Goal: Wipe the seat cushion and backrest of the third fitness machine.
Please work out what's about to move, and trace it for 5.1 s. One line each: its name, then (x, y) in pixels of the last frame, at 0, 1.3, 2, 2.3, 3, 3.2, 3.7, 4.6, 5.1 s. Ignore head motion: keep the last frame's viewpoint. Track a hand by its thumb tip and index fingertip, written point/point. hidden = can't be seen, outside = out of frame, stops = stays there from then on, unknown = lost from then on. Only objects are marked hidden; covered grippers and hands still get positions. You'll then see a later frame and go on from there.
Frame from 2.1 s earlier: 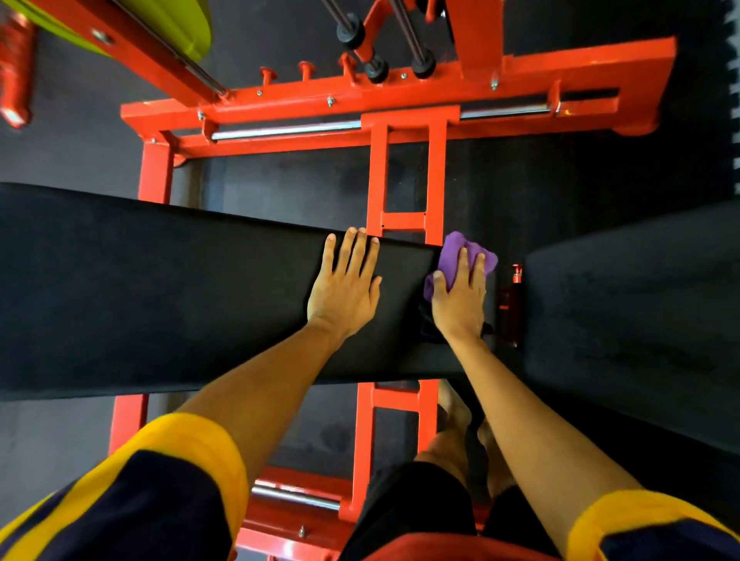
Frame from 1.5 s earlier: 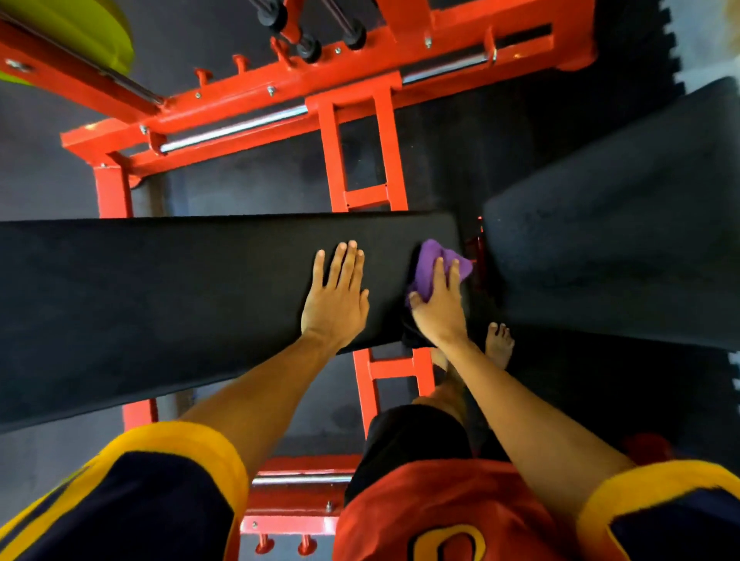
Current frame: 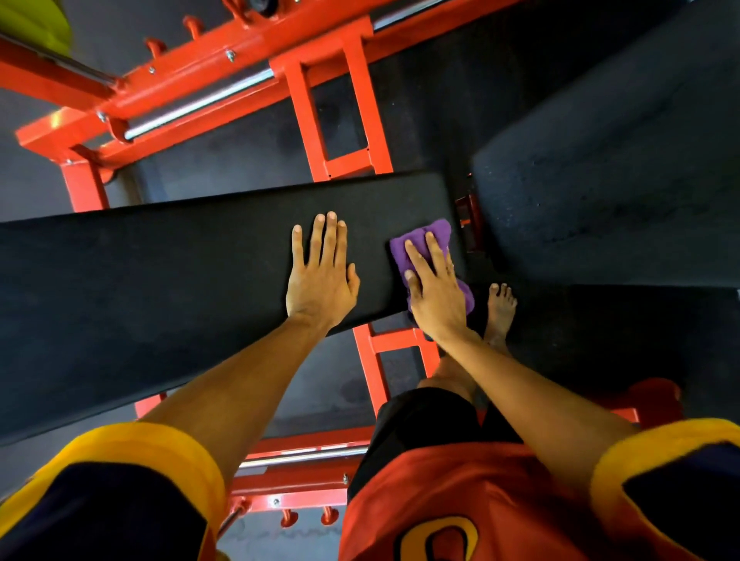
purple and black cleaning cloth: (427, 261) (421, 174) (432, 174) (442, 183) (446, 232) (450, 224) (458, 251) (452, 274) (487, 237)
left hand: (349, 264)/(334, 221) (386, 196)/(374, 175) (385, 196)/(375, 171) (385, 196)/(374, 170) (389, 202)/(388, 169) (398, 207)/(404, 176) (439, 226)/(438, 192) (439, 228)/(438, 193) (442, 222)/(438, 193)
right hand: (408, 267)/(410, 236) (402, 178)/(398, 165) (420, 165)/(430, 165) (428, 179)/(444, 166) (433, 231)/(457, 207) (445, 219)/(464, 205) (455, 248)/(477, 239) (467, 257)/(481, 276) (466, 260)/(482, 216)

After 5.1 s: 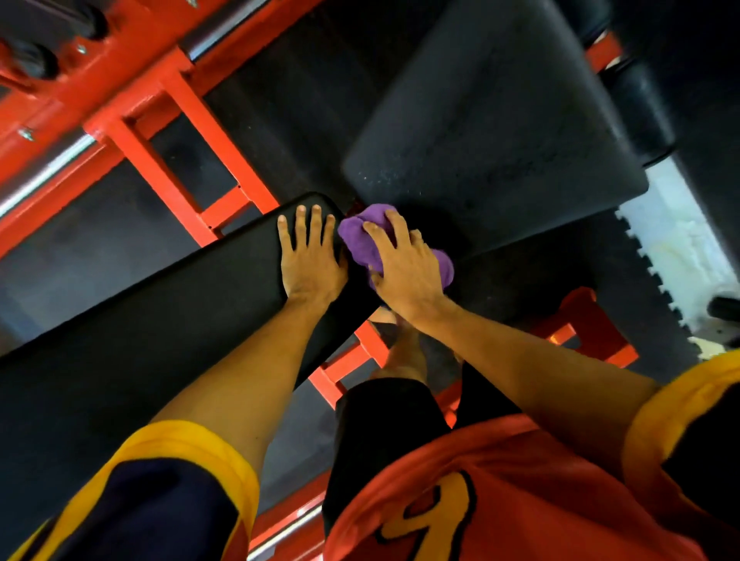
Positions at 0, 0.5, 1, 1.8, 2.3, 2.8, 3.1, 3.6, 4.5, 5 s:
purple and black cleaning cloth: (386, 243) (394, 210) (408, 230) (384, 198) (373, 163) (376, 136) (362, 158) (366, 155) (418, 227) (435, 244)
left hand: (338, 244)/(323, 215) (349, 232)/(325, 202) (350, 226)/(324, 197) (343, 222)/(321, 197) (340, 207)/(306, 187) (336, 205)/(308, 186) (338, 205)/(310, 189) (342, 205)/(308, 187) (363, 251)/(340, 222) (374, 263)/(348, 234)
right hand: (376, 272)/(373, 225) (380, 242)/(358, 211) (409, 261)/(378, 237) (376, 231)/(351, 209) (364, 198)/(336, 158) (352, 147)/(356, 119) (344, 193)/(337, 170) (360, 192)/(337, 164) (437, 251)/(402, 218) (471, 265)/(426, 239)

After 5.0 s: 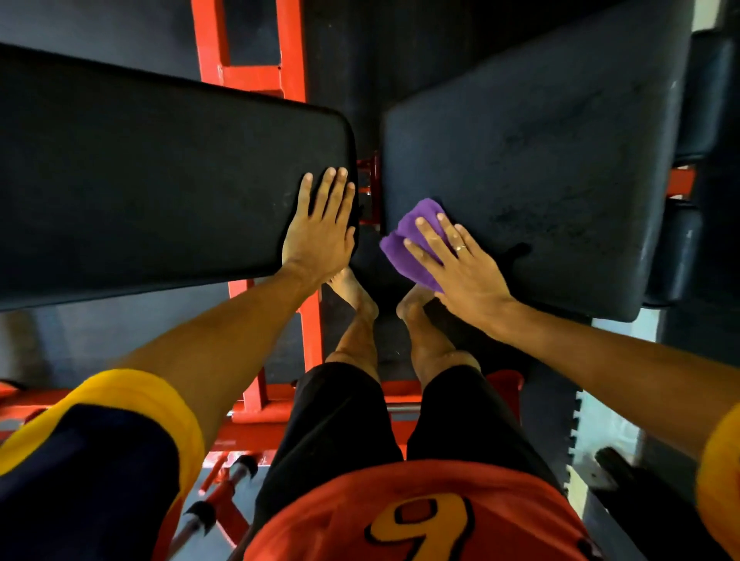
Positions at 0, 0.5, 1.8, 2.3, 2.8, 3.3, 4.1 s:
purple and black cleaning cloth: (421, 244) (389, 237) (492, 157) (498, 106) (517, 57) (547, 51) (556, 49)
left hand: (353, 223)/(347, 179) (354, 223)/(347, 179) (421, 187)/(406, 151) (448, 126)/(425, 101) (470, 84)/(449, 64) (468, 82)/(457, 72) (473, 79)/(462, 74)
right hand: (439, 286)/(415, 234) (407, 268)/(380, 226) (477, 202)/(489, 131) (485, 143)/(496, 72) (484, 92)/(494, 39) (499, 45)/(518, 40) (549, 82)/(560, 30)

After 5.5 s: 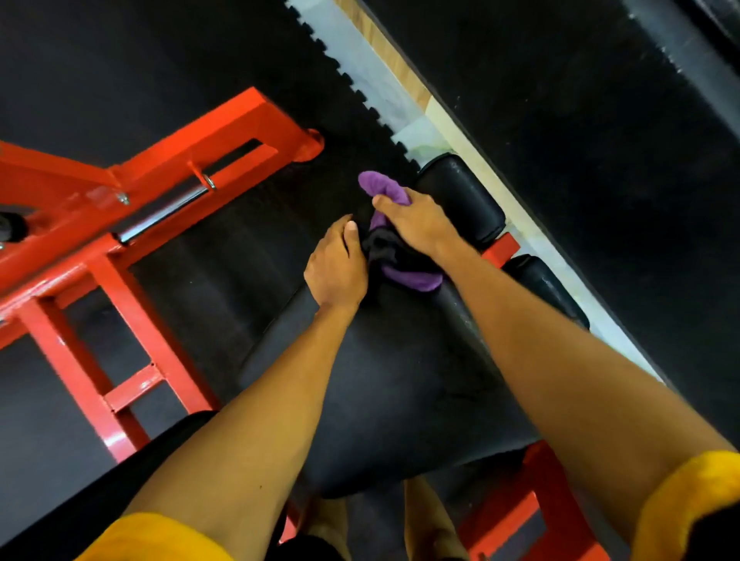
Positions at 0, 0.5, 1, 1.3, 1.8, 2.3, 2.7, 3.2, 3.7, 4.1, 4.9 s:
purple and black cleaning cloth: (393, 229) (388, 227) (420, 258) (422, 256) (443, 298) (442, 305) (403, 306) (380, 355) (364, 402) (422, 420) (406, 456)
left hand: (346, 224)/(349, 217) (345, 224)/(347, 220) (346, 225)/(348, 220) (345, 224)/(348, 219) (346, 226)/(348, 219) (359, 241)/(347, 222) (346, 289)/(333, 252) (324, 343)/(315, 306) (321, 378)/(306, 342) (320, 380)/(306, 344) (366, 397)/(360, 357)
right hand: (378, 198)/(384, 203) (371, 193)/(371, 196) (401, 260)/(421, 220) (403, 213)/(399, 231) (425, 283)/(451, 261) (419, 310)/(456, 274) (366, 336)/(400, 290) (350, 387)/(372, 345) (339, 424)/(359, 387) (401, 436)/(427, 405) (378, 478)/(397, 447)

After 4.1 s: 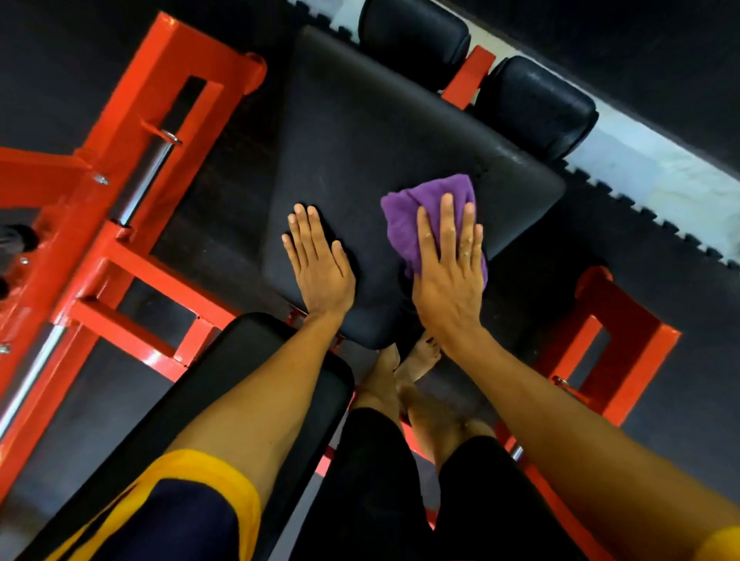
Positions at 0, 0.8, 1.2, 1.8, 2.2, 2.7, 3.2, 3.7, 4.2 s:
purple and black cleaning cloth: (435, 229) (434, 273) (485, 264) (474, 256) (508, 164) (499, 157) (499, 154) (500, 142) (507, 162)
left hand: (330, 240)/(305, 213) (377, 235)/(357, 200) (419, 204)/(413, 162) (426, 182)/(420, 139) (424, 182)/(417, 140) (433, 160)/(426, 117) (447, 125)/(436, 89) (448, 128)/(436, 95) (444, 132)/(435, 97)
right hand: (422, 255)/(433, 209) (417, 305)/(421, 264) (458, 266)/(518, 248) (443, 279)/(462, 228) (480, 176)/(498, 123) (467, 136)/(484, 108) (473, 123)/(480, 103) (481, 131)/(487, 116) (500, 148)/(491, 138)

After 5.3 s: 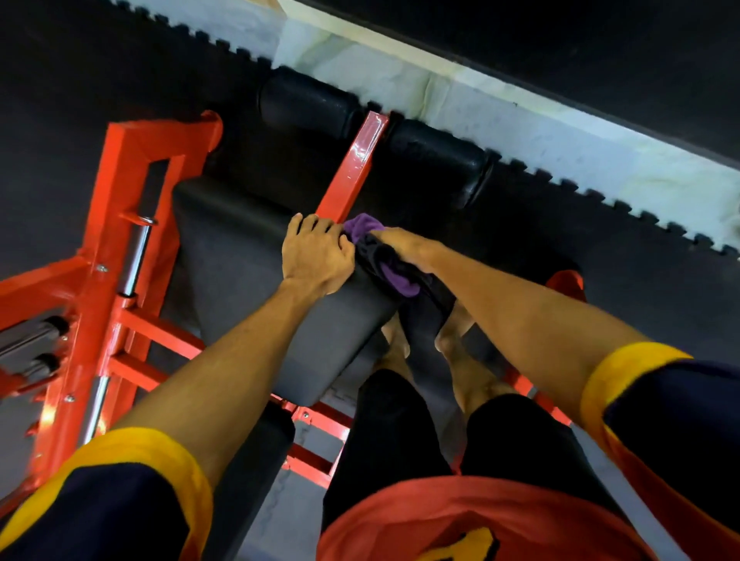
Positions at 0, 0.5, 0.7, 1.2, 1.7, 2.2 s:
purple and black cleaning cloth: (379, 254) (375, 257) (387, 241) (430, 142) (414, 149) (411, 150)
left hand: (340, 237)/(333, 240) (343, 241)/(332, 247) (344, 224)/(340, 234) (384, 189)/(388, 193) (388, 179)/(409, 170) (387, 175)/(409, 171)
right hand: (368, 240)/(364, 245) (366, 237)/(359, 230) (373, 224)/(374, 222) (432, 161)/(427, 126) (432, 191)/(405, 152) (428, 186)/(394, 156)

